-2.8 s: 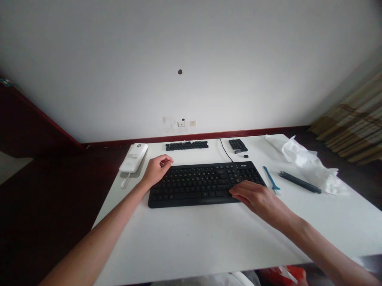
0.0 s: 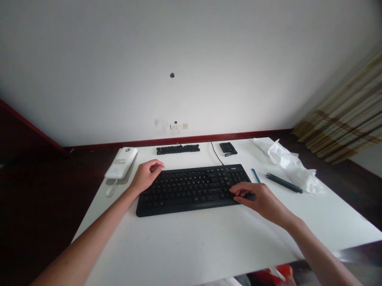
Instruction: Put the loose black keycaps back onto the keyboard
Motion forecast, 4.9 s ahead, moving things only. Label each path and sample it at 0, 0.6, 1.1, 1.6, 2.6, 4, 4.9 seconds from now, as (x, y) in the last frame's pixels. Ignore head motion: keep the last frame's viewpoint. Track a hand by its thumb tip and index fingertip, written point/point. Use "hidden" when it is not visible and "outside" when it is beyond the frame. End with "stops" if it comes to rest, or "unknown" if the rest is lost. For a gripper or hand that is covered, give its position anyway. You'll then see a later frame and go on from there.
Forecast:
right hand: (235, 197)/(231, 193) (237, 196)/(231, 194) (237, 195)/(232, 198) (239, 199)/(232, 199) (238, 206)/(231, 194) (228, 205)/(222, 197) (234, 149)/(231, 149)

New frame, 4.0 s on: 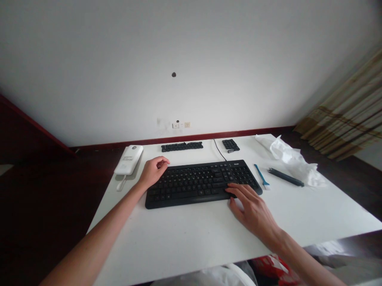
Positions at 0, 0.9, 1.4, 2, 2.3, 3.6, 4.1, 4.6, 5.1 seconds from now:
wide black keycap: (230, 151) (230, 151) (232, 151) (234, 168) (233, 165) (247, 187) (247, 187) hidden hidden
right hand: (232, 198)/(226, 190) (236, 145)/(234, 146) (232, 151)/(231, 152) (234, 170)/(233, 171) (234, 167)/(231, 167) (250, 187)/(243, 187) (251, 187)/(242, 190) (252, 199)/(242, 185) (252, 201)/(243, 185)

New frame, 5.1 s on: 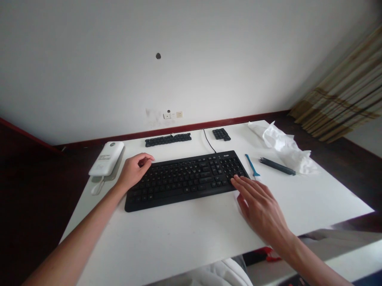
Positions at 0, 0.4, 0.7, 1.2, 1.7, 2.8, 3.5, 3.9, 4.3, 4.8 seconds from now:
right hand: (240, 195)/(231, 180) (241, 193)/(232, 180) (241, 195)/(232, 180) (241, 195)/(232, 181) (241, 195)/(232, 180) (237, 195)/(231, 181) (236, 195)/(229, 184) (231, 194)/(226, 181) (221, 190)/(213, 184) (228, 173)/(220, 171)

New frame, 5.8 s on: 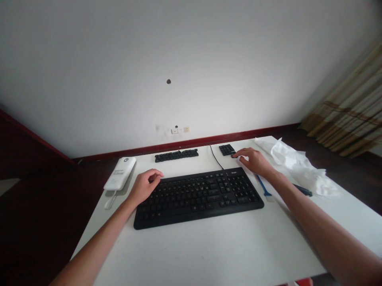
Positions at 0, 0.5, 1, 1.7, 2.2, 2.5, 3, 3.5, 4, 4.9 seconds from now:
small black keycap: (232, 156) (233, 157) (233, 159) (237, 176) (238, 182) (236, 182) (248, 183) (252, 197) (250, 200) (248, 201)
right hand: (241, 158)/(233, 158) (237, 158)/(233, 156) (234, 158)/(232, 158) (238, 179)/(234, 178) (238, 185)/(236, 184) (237, 183)/(234, 183) (250, 184)/(245, 182) (255, 197)/(249, 192) (253, 199)/(246, 199) (252, 198)/(246, 200)

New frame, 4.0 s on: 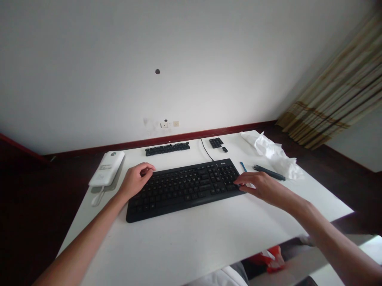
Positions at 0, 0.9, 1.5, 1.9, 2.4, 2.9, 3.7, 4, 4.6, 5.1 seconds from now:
right hand: (239, 186)/(233, 186) (238, 185)/(233, 187) (240, 185)/(234, 186) (240, 185)/(234, 186) (239, 186)/(233, 187) (240, 185)/(237, 187) (241, 187)/(239, 178) (242, 185)/(236, 177) (240, 186)/(237, 177) (229, 154)/(230, 154)

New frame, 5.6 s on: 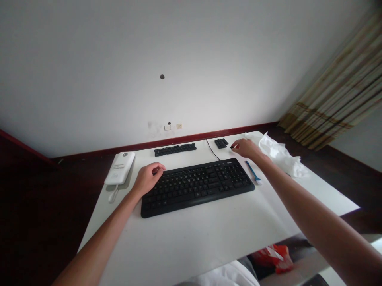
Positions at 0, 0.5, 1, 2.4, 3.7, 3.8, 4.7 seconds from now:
long black keycap: (232, 148) (252, 174) (248, 177) (247, 179) (247, 180) hidden hidden
long black keycap: (226, 142) (226, 142) (226, 142) (226, 142) (226, 142) (226, 142) (233, 147)
right hand: (233, 149)/(232, 148) (254, 175)/(251, 172) (249, 178)/(248, 178) (244, 179)/(250, 179) (244, 180)/(256, 180) (243, 175)/(252, 175) (237, 150)/(233, 149)

